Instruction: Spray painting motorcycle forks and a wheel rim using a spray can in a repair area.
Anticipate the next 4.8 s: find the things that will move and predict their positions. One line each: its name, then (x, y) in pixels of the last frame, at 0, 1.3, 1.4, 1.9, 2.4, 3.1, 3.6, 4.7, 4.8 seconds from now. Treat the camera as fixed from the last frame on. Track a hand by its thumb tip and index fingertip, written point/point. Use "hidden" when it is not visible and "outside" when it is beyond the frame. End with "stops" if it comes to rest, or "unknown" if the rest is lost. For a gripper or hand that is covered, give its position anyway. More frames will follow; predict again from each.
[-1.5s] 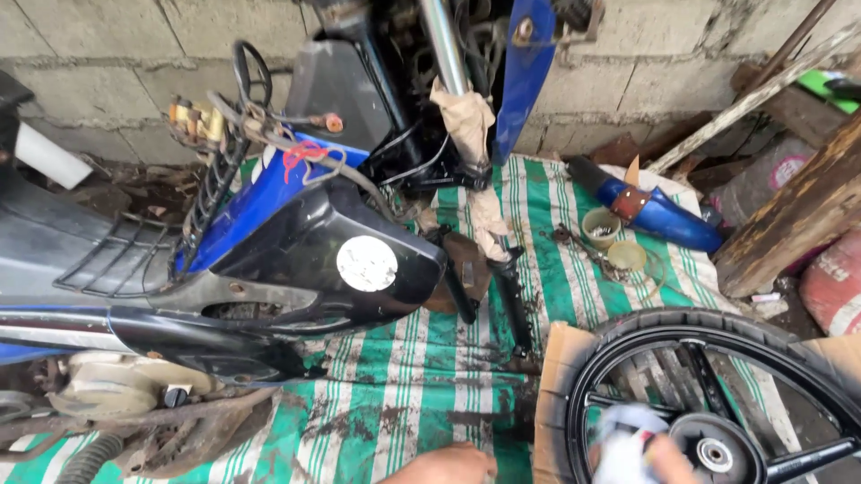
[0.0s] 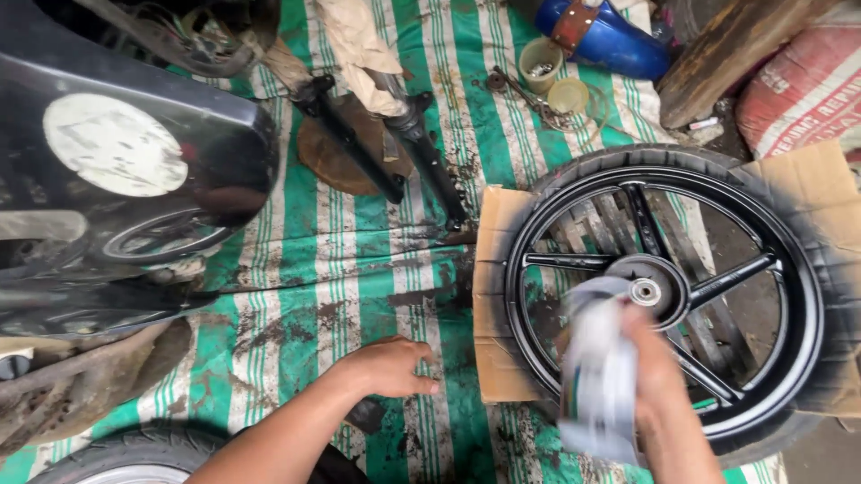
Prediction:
Pylox spray paint can: (599, 370) (586, 440) (586, 427) (572, 409) (558, 421) (465, 388) (824, 420) (831, 393) (836, 398)
left hand: (439, 389)/(434, 361) (444, 404)/(446, 363) (442, 406)/(445, 367) (441, 408)/(440, 371) (417, 395)/(417, 367) (354, 408)/(357, 362) (440, 469)/(454, 407) (425, 462)/(450, 406) (424, 460)/(447, 404)
right hand: (610, 313)/(588, 324) (549, 425)/(538, 362) (551, 416)/(545, 356) (545, 408)/(549, 338) (528, 431)/(516, 361) (440, 404)/(440, 320) outside outside outside

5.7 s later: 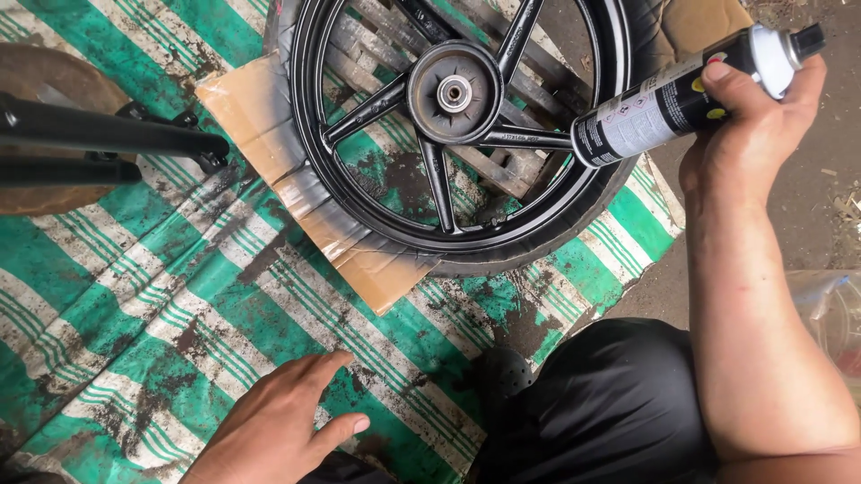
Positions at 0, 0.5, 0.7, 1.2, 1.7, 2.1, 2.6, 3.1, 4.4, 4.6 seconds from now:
Pylox spray paint can: (683, 101) (654, 97) (641, 99) (628, 100) (599, 117) (605, 114) (506, 147) (466, 157) stops
left hand: (364, 415)/(352, 354) (362, 409)/(347, 349) (362, 408)/(346, 347) (359, 410)/(344, 352) (355, 415)/(340, 356) (352, 416)/(341, 356) (336, 420)/(320, 366) (309, 442)/(295, 387) stops
right hand: (712, 72)/(766, 55) (675, 72)/(732, 33) (664, 73)/(722, 31) (648, 72)/(705, 36) (625, 70)/(692, 7) (624, 56)/(692, 6) (489, 104)/(531, 42) (442, 116)/(473, 63) (437, 120)/(464, 65) (440, 125)/(464, 68)

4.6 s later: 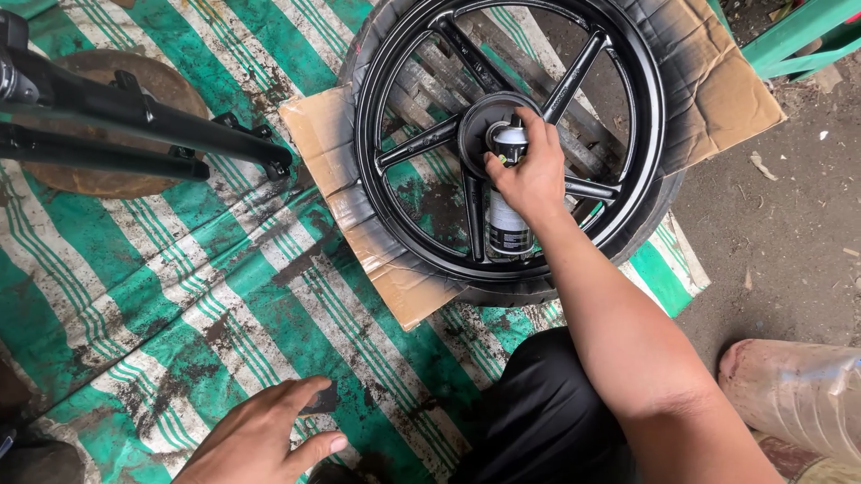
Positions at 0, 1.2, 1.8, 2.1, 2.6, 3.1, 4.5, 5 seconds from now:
Pylox spray paint can: (509, 188) (533, 211) (540, 215) (588, 220) (579, 218) (562, 189) (538, 181) (504, 193)
left hand: (343, 434)/(331, 379) (371, 425)/(360, 367) (378, 424)/(366, 368) (405, 426)/(392, 364) (404, 428)/(389, 366) (383, 431)/(369, 370) (366, 438)/(356, 374) (379, 419)/(373, 364)
right hand: (491, 157)/(519, 110) (501, 188)/(513, 138) (510, 194)/(516, 143) (556, 198)/(564, 145) (548, 201)/(554, 150) (543, 154)/(579, 106) (519, 149)/(550, 97) (473, 181)/(494, 118)

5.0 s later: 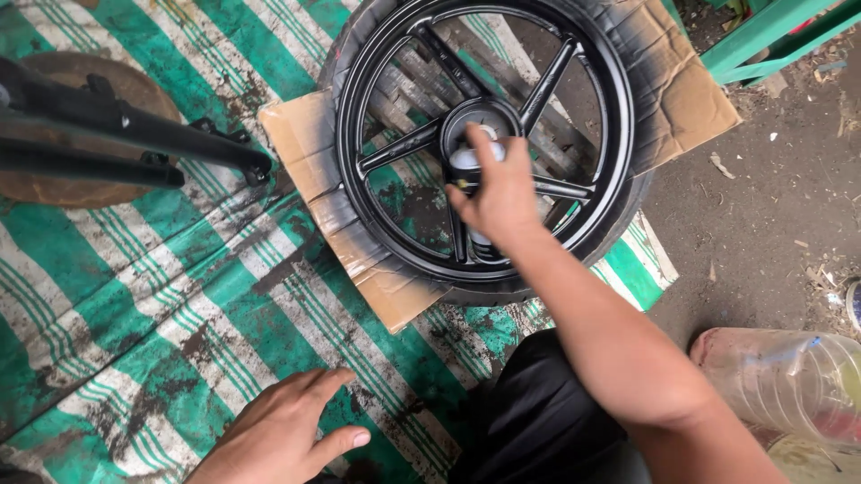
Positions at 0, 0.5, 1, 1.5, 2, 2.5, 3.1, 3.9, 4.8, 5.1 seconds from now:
Pylox spray paint can: (480, 199) (472, 173) (468, 173) (446, 205) (437, 239) (440, 212) (465, 188) (468, 190) (457, 217) (462, 201)
left hand: (364, 428)/(357, 374) (331, 422)/(317, 373) (331, 421)/(317, 377) (381, 358)/(362, 301) (429, 238)/(371, 150) (470, 185)/(445, 124) (490, 152)/(464, 106) (491, 152)/(462, 107) (489, 183)/(470, 133) (493, 167)/(471, 118)
right hand: (450, 188)/(469, 126) (443, 166)/(466, 118) (444, 166)/(463, 117) (417, 185)/(441, 123) (426, 289)/(447, 205) (425, 388)/(440, 336) (445, 404)/(439, 348) (444, 404)/(435, 347) (434, 409)/(425, 352) (431, 411)/(426, 353)

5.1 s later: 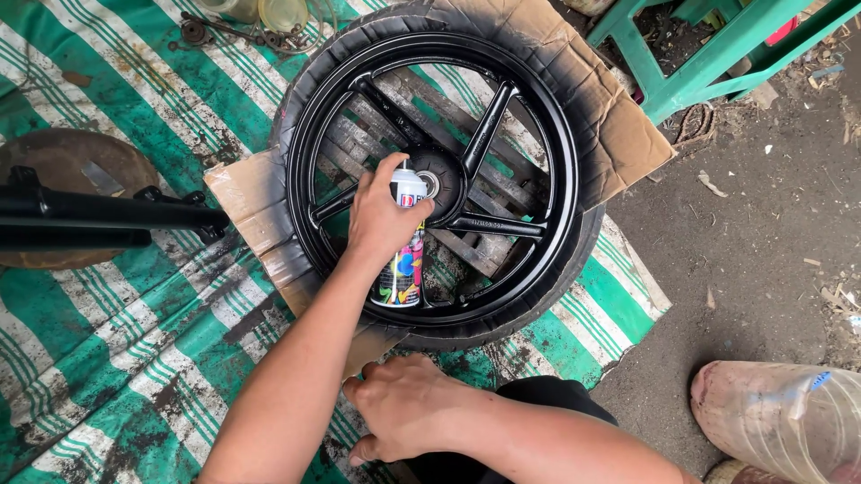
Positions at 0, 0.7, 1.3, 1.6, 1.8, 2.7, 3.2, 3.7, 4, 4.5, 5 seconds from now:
Pylox spray paint can: (401, 238) (401, 252) (328, 279) (279, 285) (227, 367) (210, 360) (223, 403) (298, 331) (363, 341) (403, 269) (416, 243)
left hand: (428, 203)/(405, 156) (431, 221)/(416, 172) (366, 253)/(356, 194) (302, 251)/(242, 190) (237, 328)/(160, 268) (251, 422)/(206, 358) (266, 471)/(252, 383) (306, 418)/(303, 364) (289, 381)/(290, 347) (290, 387)/(290, 358) (297, 382)/(292, 355)
right hand: (350, 462)/(360, 397) (345, 465)/(358, 404) (343, 469)/(355, 407) (331, 469)/(344, 406) (273, 423)/(310, 341) (172, 357)/(212, 255) (198, 405)/(161, 316) (287, 299)/(291, 216) (346, 268)/(342, 226) (433, 215)/(390, 150) (451, 190)/(405, 142)

